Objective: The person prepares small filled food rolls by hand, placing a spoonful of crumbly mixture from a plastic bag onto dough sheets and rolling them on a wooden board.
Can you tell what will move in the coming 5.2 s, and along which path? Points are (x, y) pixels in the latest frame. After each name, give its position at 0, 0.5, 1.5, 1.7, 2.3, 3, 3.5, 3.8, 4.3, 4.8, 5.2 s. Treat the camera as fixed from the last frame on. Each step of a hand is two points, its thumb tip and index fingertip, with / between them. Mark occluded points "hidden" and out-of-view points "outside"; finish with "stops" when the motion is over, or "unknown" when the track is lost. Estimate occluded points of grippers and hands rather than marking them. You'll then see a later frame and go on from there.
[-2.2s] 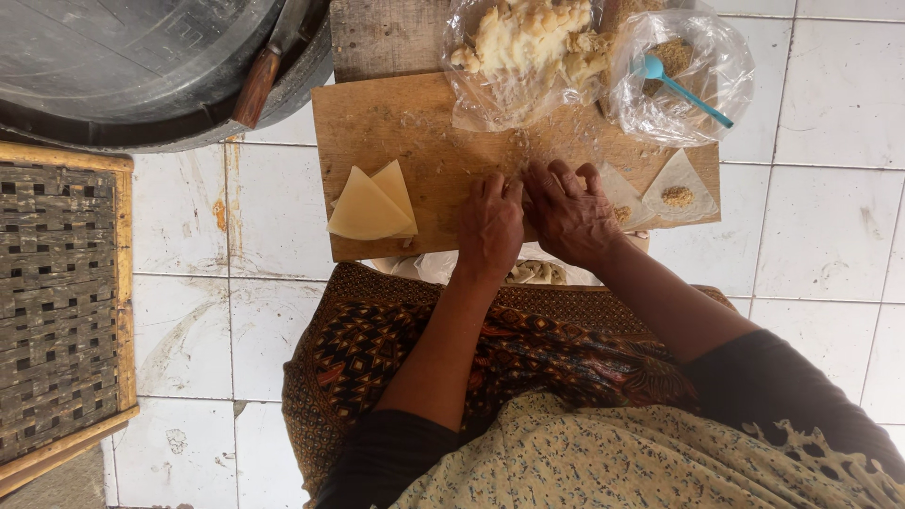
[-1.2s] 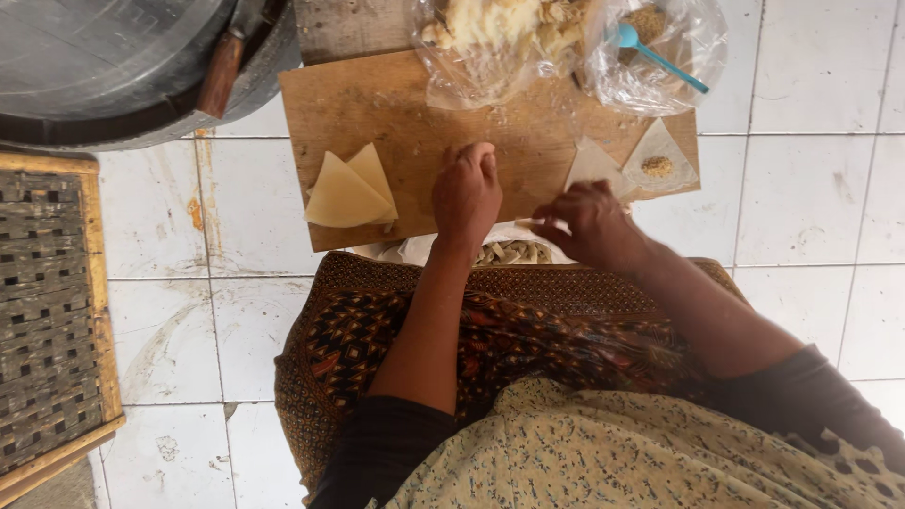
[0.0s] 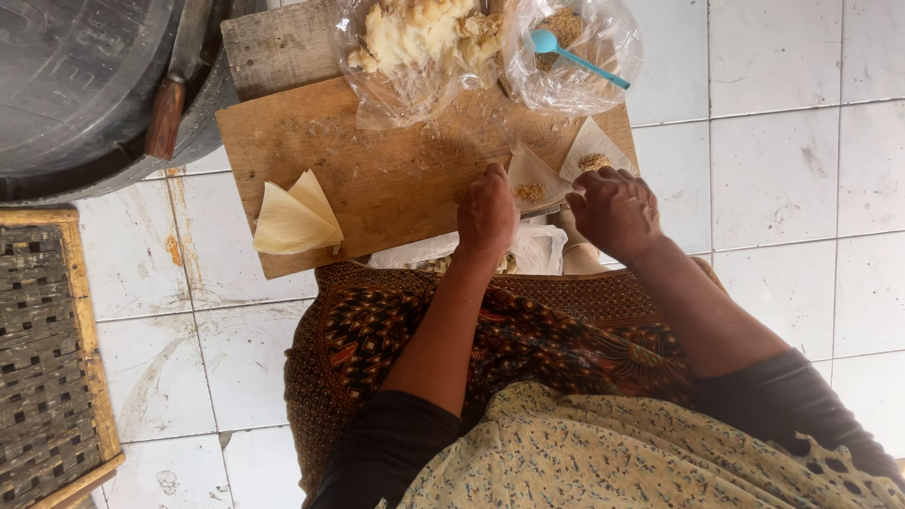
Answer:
thin dough wrapper with crumbly filling: (533, 185) (529, 181) (532, 181) (531, 180) (523, 174) (517, 164) (520, 151) (516, 146) (511, 168) hidden hidden
left hand: (503, 191)/(498, 178) (519, 185)/(520, 170) (523, 210)/(518, 197) (524, 190)/(521, 185) (512, 194)/(507, 194) (502, 186)/(505, 181) (503, 186)/(503, 147) (500, 181)/(504, 146) (505, 172)/(500, 181) (555, 178)/(538, 184) (567, 174)/(559, 170)
right hand: (574, 196)/(579, 195) (553, 199)/(561, 187) (542, 190)/(546, 185) (541, 181)/(544, 179) (528, 188)/(535, 181) (533, 178)/(523, 167) (551, 182)/(528, 146) (536, 174)/(520, 138) (513, 188)/(522, 176) (613, 165)/(625, 163) (625, 177)/(640, 178)

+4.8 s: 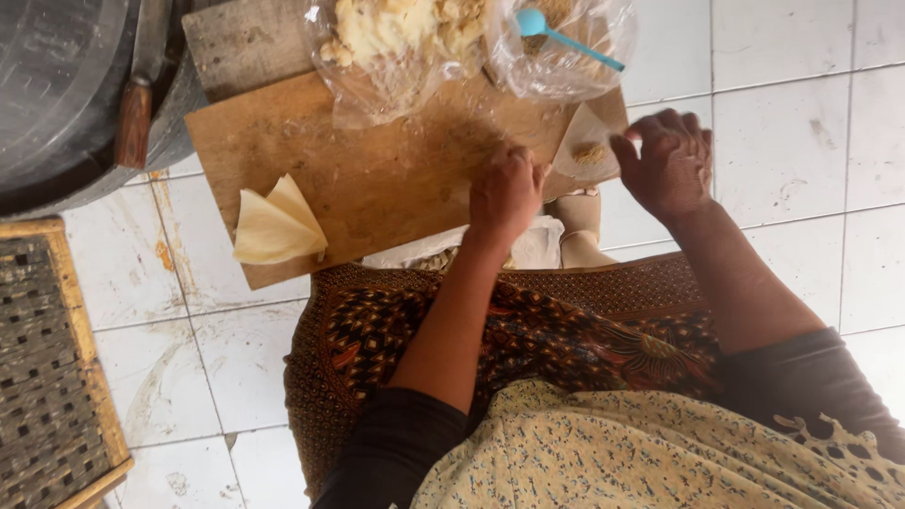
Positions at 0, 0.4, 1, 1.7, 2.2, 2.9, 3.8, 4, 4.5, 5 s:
thin dough wrapper with crumbly filling: (587, 150) (608, 148) (504, 166) (460, 184) (460, 184) (460, 184) (460, 184) (460, 184) (463, 180) (454, 178)
left hand: (548, 167)/(531, 174) (562, 162)/(554, 158) (471, 171)/(468, 166) (432, 184)/(435, 187) (437, 182)/(437, 183) (438, 181)/(437, 180) (442, 180)/(441, 185) (445, 179)/(435, 178) (459, 179)/(457, 175) (457, 179)/(456, 161)
right hand: (610, 150)/(623, 148) (623, 162)/(640, 161) (566, 122)/(550, 109) (458, 95)/(414, 61) (475, 97)/(424, 85) (516, 165)/(466, 132) (542, 129)/(504, 137) (526, 186)/(532, 177) (495, 194)/(498, 175) (486, 201)/(477, 192)

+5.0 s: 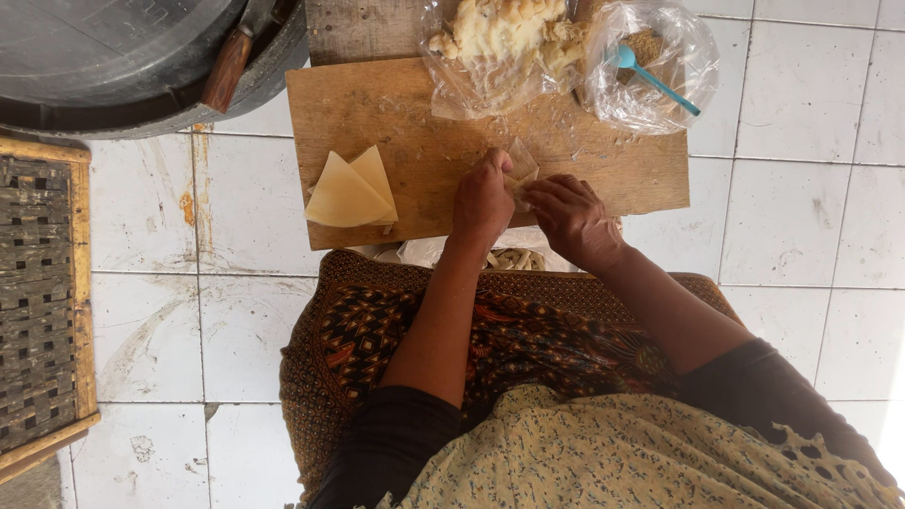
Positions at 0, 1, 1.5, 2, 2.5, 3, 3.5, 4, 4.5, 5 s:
thin dough wrapper with crumbly filling: (519, 177) (520, 172) (520, 170) (519, 170) (518, 160) (509, 151) (529, 137) hidden hidden hidden
left hand: (504, 183)/(507, 167) (506, 189)/(505, 180) (500, 179)/(502, 171) (500, 183)/(499, 179) (511, 176)/(505, 158) (499, 163)/(494, 133) (517, 190)/(512, 191) (516, 375)/(513, 369) (493, 315)/(483, 302) (495, 344)/(493, 332)
right hand: (533, 208)/(527, 197) (531, 196)/(530, 184) (523, 179)/(530, 176) (537, 177)/(533, 177) (536, 191)/(527, 163) (516, 183)/(522, 143) (529, 147)/(537, 139) (517, 241)/(529, 245) (389, 221)/(381, 175) (394, 204)/(397, 181)

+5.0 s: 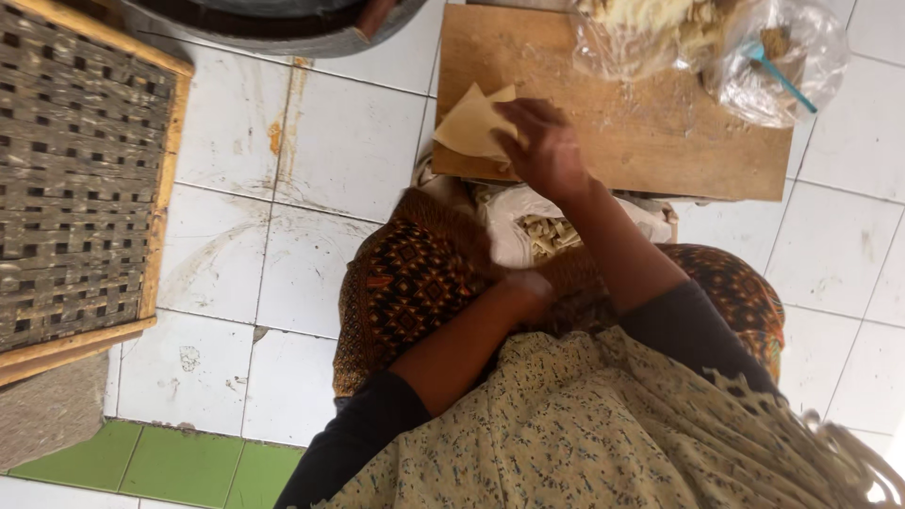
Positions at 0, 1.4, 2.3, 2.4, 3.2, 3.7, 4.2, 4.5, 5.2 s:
thin dough wrapper with crumbly filling: hidden (570, 215) (658, 213) (654, 209) (643, 195) (607, 186) (593, 168) stops
left hand: (553, 298)/(551, 288) (601, 302)/(591, 274) (649, 222)/(648, 205) (648, 220)/(646, 202) (629, 208)/(630, 186) (605, 192)/(600, 178) (594, 173)/(586, 162) stops
right hand: (496, 137)/(502, 116) (575, 220)/(569, 209) (681, 193)/(674, 178) (682, 203)/(681, 182) (688, 216)/(672, 201) (682, 111)/(652, 83) (637, 125)/(609, 98) (641, 132)/(614, 128) (634, 167)/(626, 148)

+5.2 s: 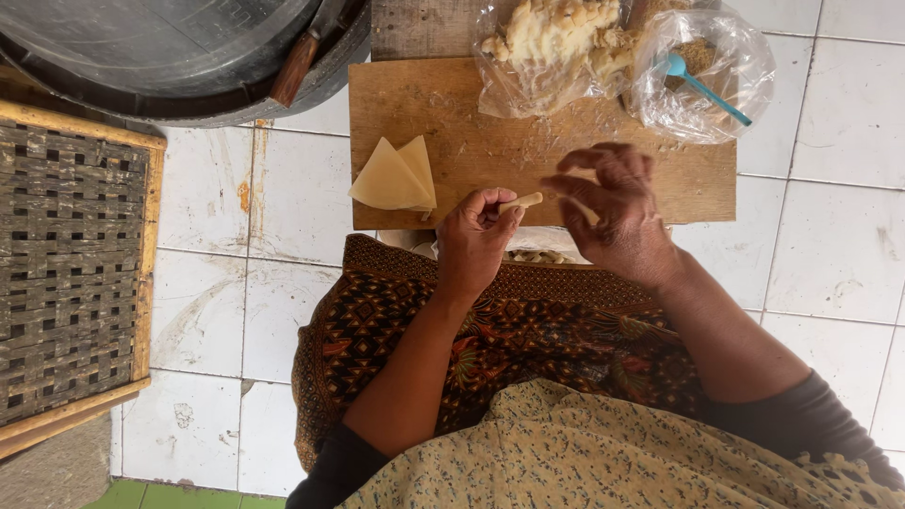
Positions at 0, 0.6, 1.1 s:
thin dough wrapper with crumbly filling: (520, 202) (536, 212) hidden
left hand: (520, 209)/(515, 198) (533, 223)/(527, 206) (528, 353)/(520, 357)
right hand: (560, 202)/(546, 185) (553, 202)/(544, 180) (524, 236)/(521, 229)

